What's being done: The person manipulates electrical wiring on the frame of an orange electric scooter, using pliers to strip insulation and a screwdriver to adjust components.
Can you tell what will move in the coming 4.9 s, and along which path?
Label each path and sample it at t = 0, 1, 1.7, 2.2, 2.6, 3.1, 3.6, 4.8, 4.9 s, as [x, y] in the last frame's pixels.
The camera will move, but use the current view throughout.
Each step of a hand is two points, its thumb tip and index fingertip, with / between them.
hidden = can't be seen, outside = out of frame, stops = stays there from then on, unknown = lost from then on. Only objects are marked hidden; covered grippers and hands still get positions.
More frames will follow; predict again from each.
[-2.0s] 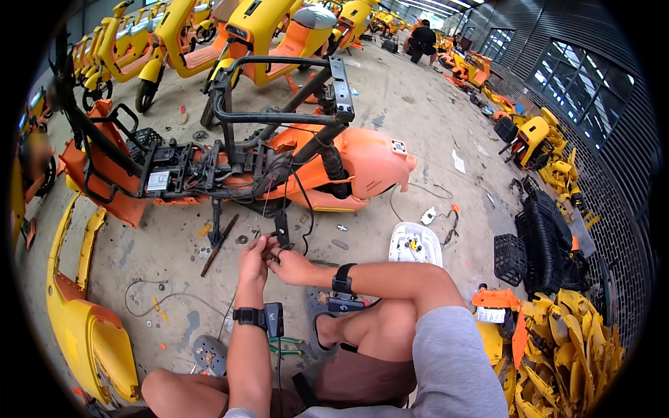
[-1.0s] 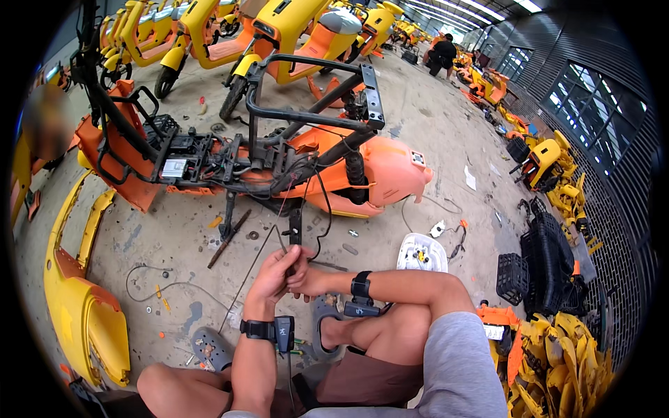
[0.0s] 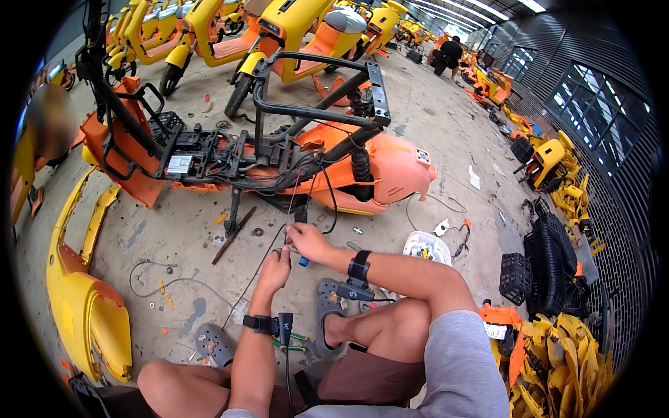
left hand: [282, 245]/[284, 260] [290, 251]/[293, 269] [293, 266]/[296, 279] [288, 284]/[291, 295] stops
right hand: [285, 228]/[283, 235] [288, 227]/[286, 235] [289, 236]/[290, 245] [282, 256]/[282, 263] [278, 240]/[277, 250] [282, 237]/[279, 251] [281, 231]/[285, 253] stops

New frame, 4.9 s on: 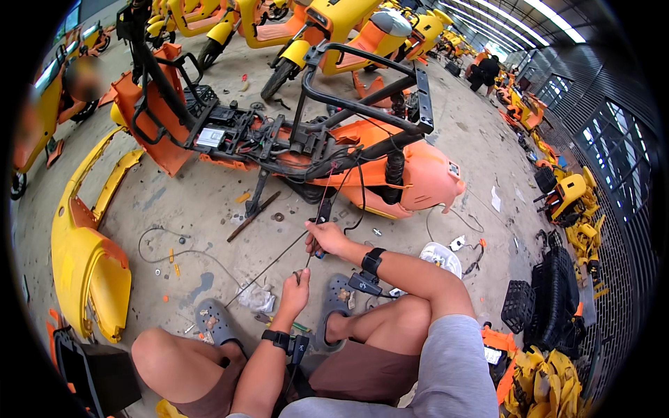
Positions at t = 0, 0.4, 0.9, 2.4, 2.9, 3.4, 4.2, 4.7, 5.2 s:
long thin dark cable: [266, 270] [266, 269] [267, 269] [267, 270] [266, 270] [267, 271] [263, 275] [273, 254] [282, 256]
left hand: [306, 269]/[306, 284] [305, 269]/[304, 284] [304, 269]/[303, 285] [305, 274]/[305, 287] [302, 271]/[301, 287] [302, 271]/[300, 286] [314, 267]/[312, 281] [319, 265]/[316, 279] [320, 272]/[319, 286]
right hand: [307, 222]/[309, 243] [308, 222]/[309, 243] [307, 223]/[309, 244] [307, 223]/[306, 244] [307, 225]/[305, 243] [307, 226]/[306, 244] [312, 223]/[308, 238] [320, 223]/[312, 233] [319, 230]/[316, 244]

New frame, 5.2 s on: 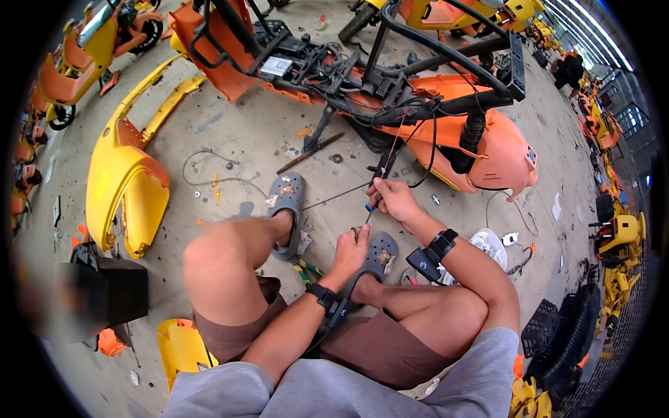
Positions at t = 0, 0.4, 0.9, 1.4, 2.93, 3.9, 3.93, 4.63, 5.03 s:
thin pink string: [395, 143] [393, 148] [388, 153] [391, 149] [385, 162] [388, 159] [389, 155] [389, 151] [388, 158]
left hand: [366, 225]/[361, 240] [356, 225]/[354, 237] [348, 239]/[345, 249] [330, 217]/[332, 217] [369, 197]/[374, 209] [361, 217]/[359, 227] [360, 218]/[358, 228] [358, 227]/[354, 240] [345, 228]/[345, 246]
right hand: [377, 179]/[370, 193] [370, 177]/[364, 191] [358, 190]/[355, 205] [358, 202]/[354, 216] [372, 185]/[365, 196] [361, 200]/[362, 212] [360, 201]/[361, 213] [362, 203]/[353, 208] [366, 196]/[358, 209]

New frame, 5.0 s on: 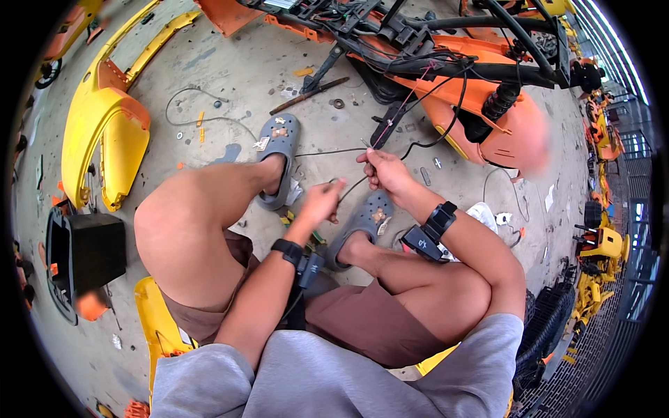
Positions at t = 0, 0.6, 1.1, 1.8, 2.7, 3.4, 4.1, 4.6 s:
thin pink string: [398, 111] [402, 106] [407, 99] [399, 109] [396, 107] [402, 96] [399, 99] [397, 110]
left hand: [342, 181]/[338, 201] [367, 158]/[373, 169] [368, 162]/[372, 169] [350, 160]/[351, 171] [351, 157]/[355, 166] [349, 158]/[354, 163] [343, 161]/[343, 182] [352, 181]/[349, 191]
right hand: [370, 149]/[359, 162] [345, 205]/[360, 222] [404, 131]/[378, 136] [367, 153]/[358, 166] [352, 170]/[354, 176] [337, 197]/[343, 196] [354, 158]/[350, 161] [348, 158]/[344, 169]

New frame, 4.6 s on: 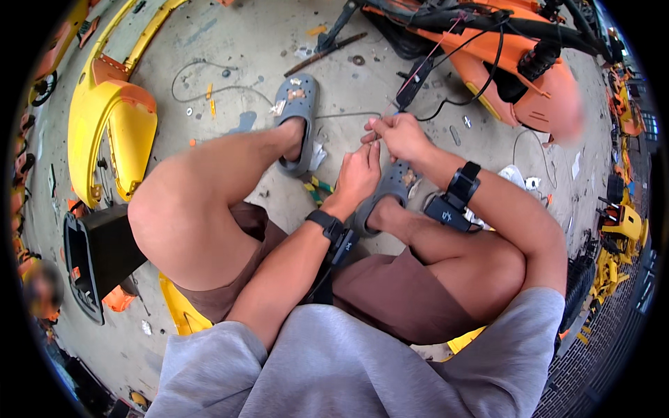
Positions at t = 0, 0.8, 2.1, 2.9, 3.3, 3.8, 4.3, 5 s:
thin pink string: [422, 65] [421, 70] [422, 57] [420, 60] [416, 73] [401, 87] [412, 68] [410, 55]
left hand: [377, 143]/[374, 154] [359, 162]/[356, 172] [373, 130]/[373, 128] [366, 127]/[378, 132] [361, 126]/[371, 129] [347, 141]/[355, 147] [357, 137]/[358, 141] [351, 133]/[359, 136]
right hand: [371, 118]/[368, 130] [354, 138]/[355, 150] [400, 119]/[389, 117] [368, 141]/[371, 145] [365, 139]/[367, 144] [349, 155]/[350, 157] [340, 170]/[339, 166] [368, 106]/[364, 103]

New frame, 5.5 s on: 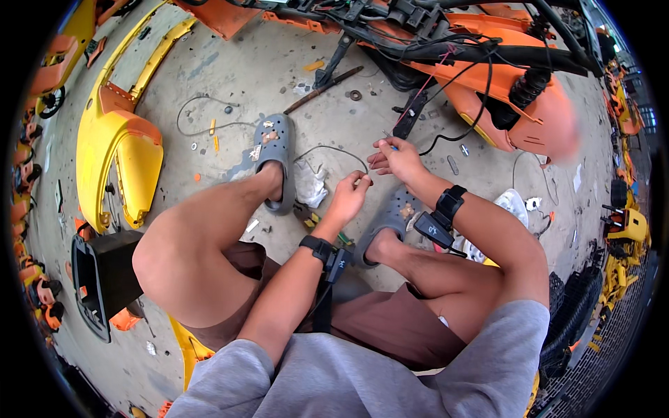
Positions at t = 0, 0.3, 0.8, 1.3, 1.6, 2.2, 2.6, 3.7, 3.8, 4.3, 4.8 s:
long thin dark cable: [324, 146] [315, 148] [226, 132] [237, 126] [245, 126] [264, 133] [266, 134] [268, 136] [266, 133] stops
thin pink string: [414, 101] [420, 105] [419, 105] [408, 89] [415, 100] [420, 82] [398, 103] [397, 96] [400, 95] [407, 87] [405, 83]
left hand: [367, 176]/[368, 181] [373, 178]/[371, 181] [352, 134]/[356, 130] [345, 134]/[340, 130] [329, 146]/[324, 143] [311, 154]/[309, 155] [312, 159]/[308, 159] [307, 155]/[308, 154] [305, 153]/[305, 152] [302, 155]/[302, 154] [296, 148]/[299, 147]
right hand: [381, 140]/[374, 147] [381, 146]/[380, 152] [447, 168]/[445, 164] [425, 193]/[416, 191] [386, 172]/[376, 172] [341, 138]/[337, 145] [330, 134]/[328, 145] [340, 149]/[341, 153] [343, 146]/[345, 144] [370, 117]/[365, 114] [451, 208]/[450, 204]

